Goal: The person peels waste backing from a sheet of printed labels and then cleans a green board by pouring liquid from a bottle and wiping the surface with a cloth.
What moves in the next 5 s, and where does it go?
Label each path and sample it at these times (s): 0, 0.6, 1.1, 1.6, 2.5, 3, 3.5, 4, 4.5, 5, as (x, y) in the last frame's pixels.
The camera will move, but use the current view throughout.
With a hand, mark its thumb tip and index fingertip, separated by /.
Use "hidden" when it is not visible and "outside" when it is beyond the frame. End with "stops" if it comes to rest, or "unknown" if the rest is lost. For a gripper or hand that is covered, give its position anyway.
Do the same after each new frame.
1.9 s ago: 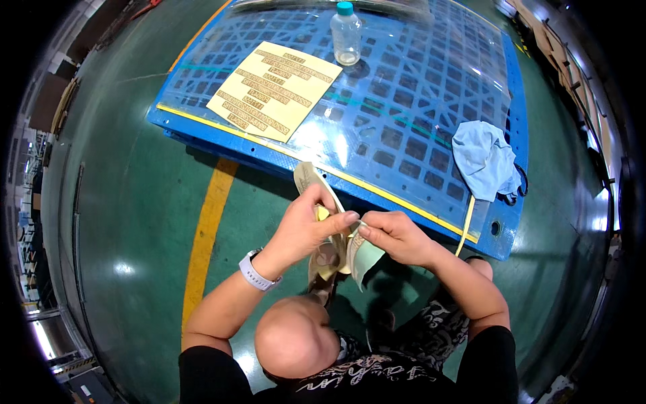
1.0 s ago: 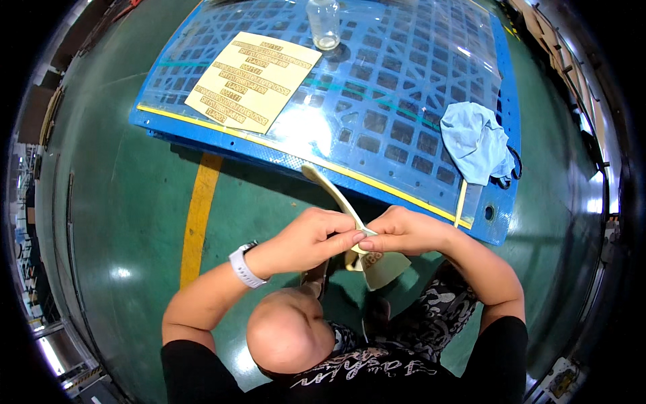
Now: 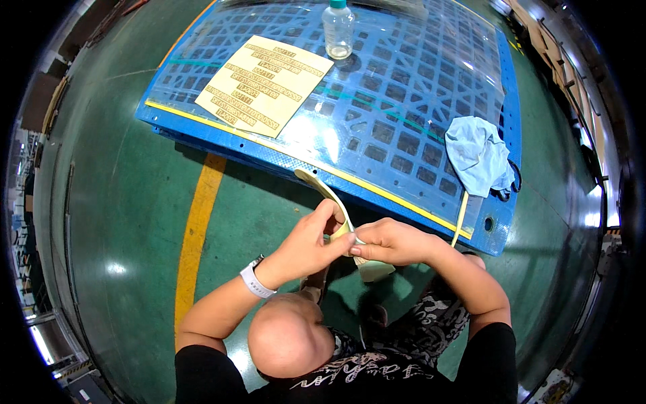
yellow and green printed label sheet: (349, 230) (359, 246) (371, 256) (371, 236) (367, 233) (367, 231) (351, 222) (356, 139) (352, 144) (358, 143)
left hand: (351, 236)/(342, 225) (369, 248)/(358, 258) (351, 256)/(318, 268) (362, 228)/(342, 244) (364, 246)/(363, 249) (328, 252)/(311, 265) (303, 231)/(288, 240) (357, 91)/(364, 92) (386, 149)/(385, 152) (356, 117)/(374, 135)
right hand: (354, 253)/(361, 252) (351, 263)/(376, 256) (387, 258)/(407, 266) (382, 236)/(382, 246) (389, 234)/(385, 248) (401, 234)/(410, 246) (404, 203)/(418, 213) (381, 83)/(392, 76) (378, 99)/(389, 95) (377, 99)/(388, 93)

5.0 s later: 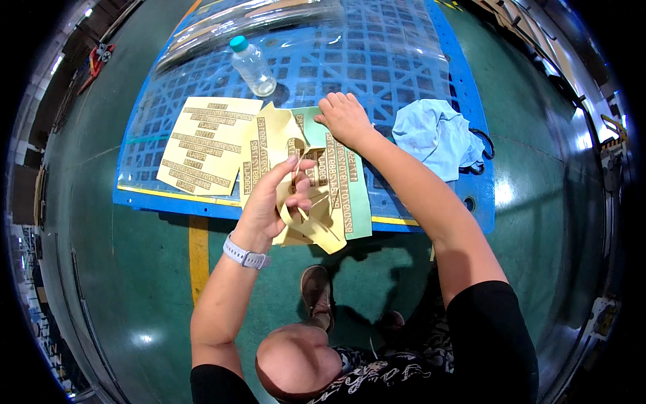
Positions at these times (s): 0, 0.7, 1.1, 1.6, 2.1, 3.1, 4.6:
yellow and green printed label sheet: (308, 174) (301, 179) (307, 178) (304, 184) (314, 184) (322, 210) (310, 193)
left hand: (289, 155)/(314, 164) (299, 251)/(297, 254) (322, 208)/(335, 204) (297, 197)/(307, 209) (355, 257)/(331, 220) (297, 253)/(268, 263) (348, 231)/(341, 240)
right hand: (317, 120)/(326, 110) (313, 118)/(324, 110) (323, 117)/(327, 101) (343, 211)/(337, 208) (353, 207)/(348, 206) (390, 238)/(397, 248) (340, 223)/(334, 243)

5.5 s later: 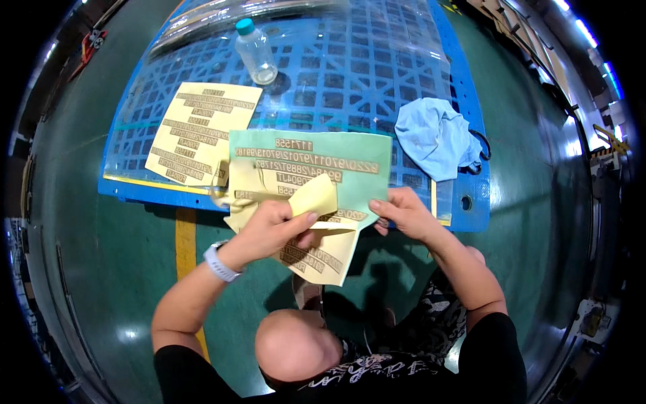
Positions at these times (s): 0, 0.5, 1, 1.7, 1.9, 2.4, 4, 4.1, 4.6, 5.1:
yellow and green printed label sheet: (307, 197) (297, 198) (282, 183) (332, 140) (331, 143) (337, 151) (337, 172) (336, 172) (330, 171) (338, 177)
left hand: (316, 217)/(312, 239) (321, 185)/(337, 207) (309, 177)/(312, 207) (371, 183)/(340, 181) (365, 193)/(344, 195) (363, 194)/(356, 209) (375, 207)/(373, 227) (373, 207)/(371, 227) (372, 205)/(374, 227) (367, 214)/(361, 238)
right hand: (370, 200)/(373, 218) (351, 211)/(347, 235) (343, 167)/(342, 179) (368, 176)/(358, 183) (358, 188)/(348, 193) (360, 193)/(359, 218) (369, 216)/(373, 240) (369, 215)/(372, 237) (369, 207)/(365, 229) (374, 220)/(365, 237)

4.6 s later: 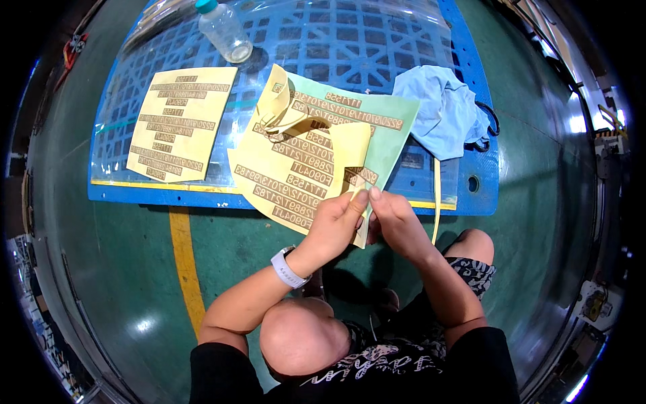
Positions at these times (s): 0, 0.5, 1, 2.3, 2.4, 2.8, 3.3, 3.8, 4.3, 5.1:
yellow and green printed label sheet: (318, 154) (326, 162) (332, 165) (325, 154) (325, 155) (323, 152) (328, 160) (326, 157) (326, 159) (309, 153)
left hand: (368, 192)/(371, 215) (361, 204)/(355, 231) (335, 211)/(321, 246) (386, 194)/(382, 214) (385, 188)/(386, 214) (368, 191)/(367, 213) (337, 200)/(331, 228) (366, 211)/(347, 225) (336, 205)/(339, 224) (343, 221)/(338, 229)
right hand: (364, 194)/(361, 218) (370, 211)/(361, 229) (379, 221)/(373, 236) (374, 184)/(377, 223) (375, 183)/(377, 222) (375, 191)/(375, 222) (386, 203)/(385, 232) (372, 220)/(371, 246) (375, 225)/(380, 245) (342, 220)/(329, 226)

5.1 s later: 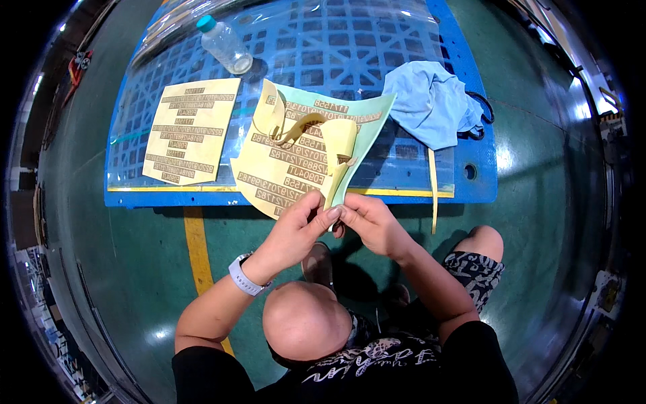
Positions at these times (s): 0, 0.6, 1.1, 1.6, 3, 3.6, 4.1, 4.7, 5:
yellow and green printed label sheet: (305, 149) (312, 158) (311, 156) (318, 156) (316, 134) (322, 130) (314, 129) stops
left hand: (339, 209)/(336, 217) (318, 223)/(306, 237) (347, 209)/(343, 219) (325, 193)/(320, 210) (376, 118)/(377, 146) (353, 144)/(363, 163) (353, 148)/(361, 158) (350, 185)/(351, 171) (353, 173)/(343, 160)
right hand: (339, 209)/(327, 216) (367, 205)/(366, 222) (354, 223)/(354, 246) (375, 209)/(374, 231) (367, 83)/(375, 94) (360, 84)/(370, 94) (364, 87)/(374, 97) (357, 92)/(368, 99) (362, 93)/(373, 101)

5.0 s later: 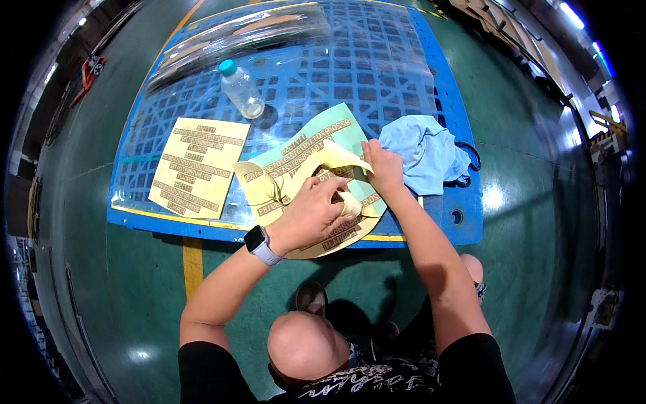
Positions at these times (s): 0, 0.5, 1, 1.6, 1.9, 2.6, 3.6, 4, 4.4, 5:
yellow and green printed label sheet: (313, 180) (315, 187) (311, 188) (312, 199) (315, 196) (315, 200) (306, 200) (302, 197) (303, 194) (309, 191)
left hand: (350, 221)/(342, 208) (299, 237)/(293, 232) (249, 235)/(243, 232) (271, 241)/(265, 244) (328, 221)/(324, 180) (363, 185)/(370, 175) (367, 221)/(353, 208) (354, 205)/(339, 204) (343, 232)/(338, 225) (327, 214)/(333, 229)
right hand: (361, 146)/(371, 153) (363, 146)/(373, 153) (363, 147)/(373, 153) (357, 148)/(368, 154) (355, 149)/(368, 154) (369, 163)/(372, 171) (357, 154)/(367, 159) (345, 147)/(355, 148) stops

